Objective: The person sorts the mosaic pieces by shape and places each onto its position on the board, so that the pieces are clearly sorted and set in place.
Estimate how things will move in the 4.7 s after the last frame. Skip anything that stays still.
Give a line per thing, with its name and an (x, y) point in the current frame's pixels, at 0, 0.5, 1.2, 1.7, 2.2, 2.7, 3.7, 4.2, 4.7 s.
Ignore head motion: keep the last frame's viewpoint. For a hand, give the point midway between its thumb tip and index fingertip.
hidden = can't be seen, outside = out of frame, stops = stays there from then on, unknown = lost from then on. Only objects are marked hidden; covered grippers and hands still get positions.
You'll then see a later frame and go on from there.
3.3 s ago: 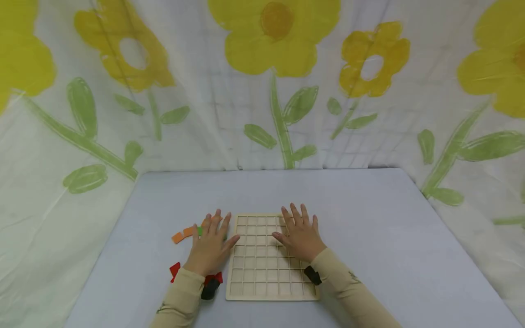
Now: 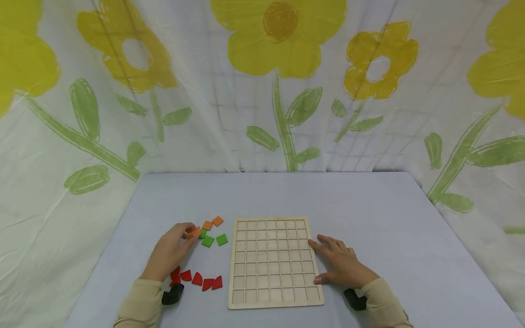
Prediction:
orange square tile: (194, 233) (224, 233) (239, 235) stops
left hand: (193, 235) (219, 237) (235, 238) (237, 237) (239, 236) (237, 236) (187, 235) stops

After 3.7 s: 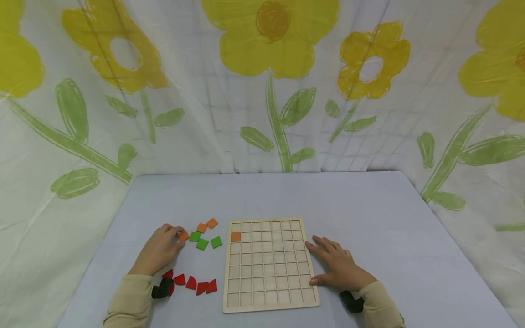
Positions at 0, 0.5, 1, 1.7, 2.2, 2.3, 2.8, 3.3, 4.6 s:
orange square tile: (183, 236) (184, 237) (182, 237) (206, 225) (237, 230) (241, 232) (247, 236) stops
left hand: (180, 238) (180, 238) (180, 238) (208, 224) (233, 234) (236, 237) (243, 239) (244, 240) (199, 232)

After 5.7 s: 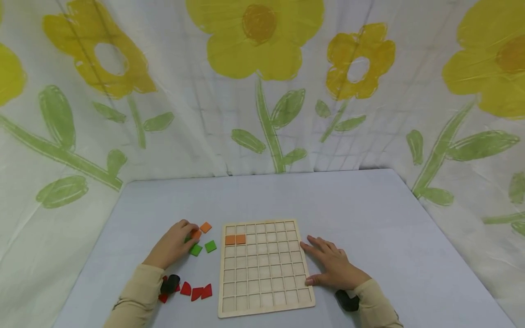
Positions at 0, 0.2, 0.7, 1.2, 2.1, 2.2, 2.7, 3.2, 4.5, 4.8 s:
orange square tile: (196, 234) (197, 233) (198, 232) (202, 229) (239, 231) (241, 232) (248, 236) stops
left hand: (194, 237) (194, 234) (196, 235) (203, 232) (239, 233) (241, 233) (248, 237) (250, 240) stops

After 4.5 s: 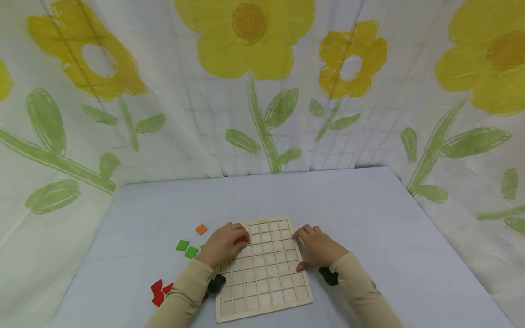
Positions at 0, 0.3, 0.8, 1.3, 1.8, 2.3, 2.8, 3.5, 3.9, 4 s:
orange square tile: (201, 229) (201, 229) (201, 229) (202, 229) (202, 229) (208, 223) (234, 222) (256, 236) stops
left hand: (246, 243) (246, 244) (222, 225) (199, 228) (199, 230) (207, 224) (233, 226) (256, 240) stops

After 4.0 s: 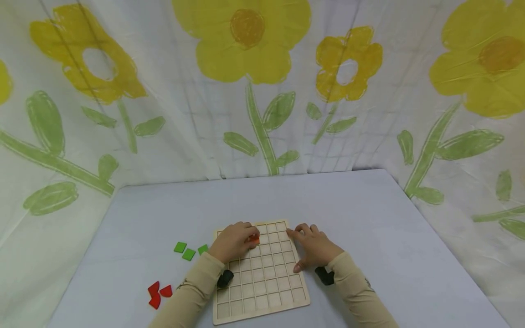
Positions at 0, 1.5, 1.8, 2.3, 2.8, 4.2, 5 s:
green square tile: (180, 247) (180, 247) (180, 247) (179, 246) (179, 247) (242, 232) (265, 239)
left hand: (256, 243) (201, 232) (182, 240) (179, 247) (178, 250) (243, 233) (263, 242)

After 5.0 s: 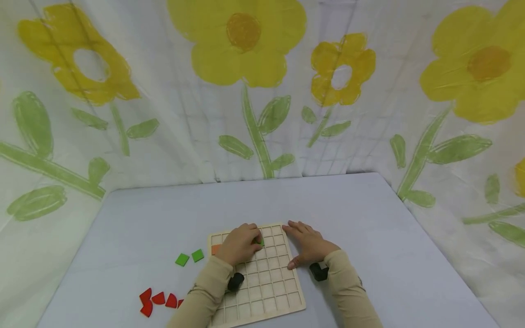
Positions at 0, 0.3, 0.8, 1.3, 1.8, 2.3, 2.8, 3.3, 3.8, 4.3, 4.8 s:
green square tile: (182, 260) (182, 260) (182, 260) (182, 260) (182, 260) (182, 259) (182, 258) (209, 238) (233, 235) (254, 239) (264, 241)
left hand: (259, 246) (261, 245) (261, 245) (228, 236) (179, 253) (181, 262) (183, 260) (209, 240) (235, 235) (255, 239) (265, 242)

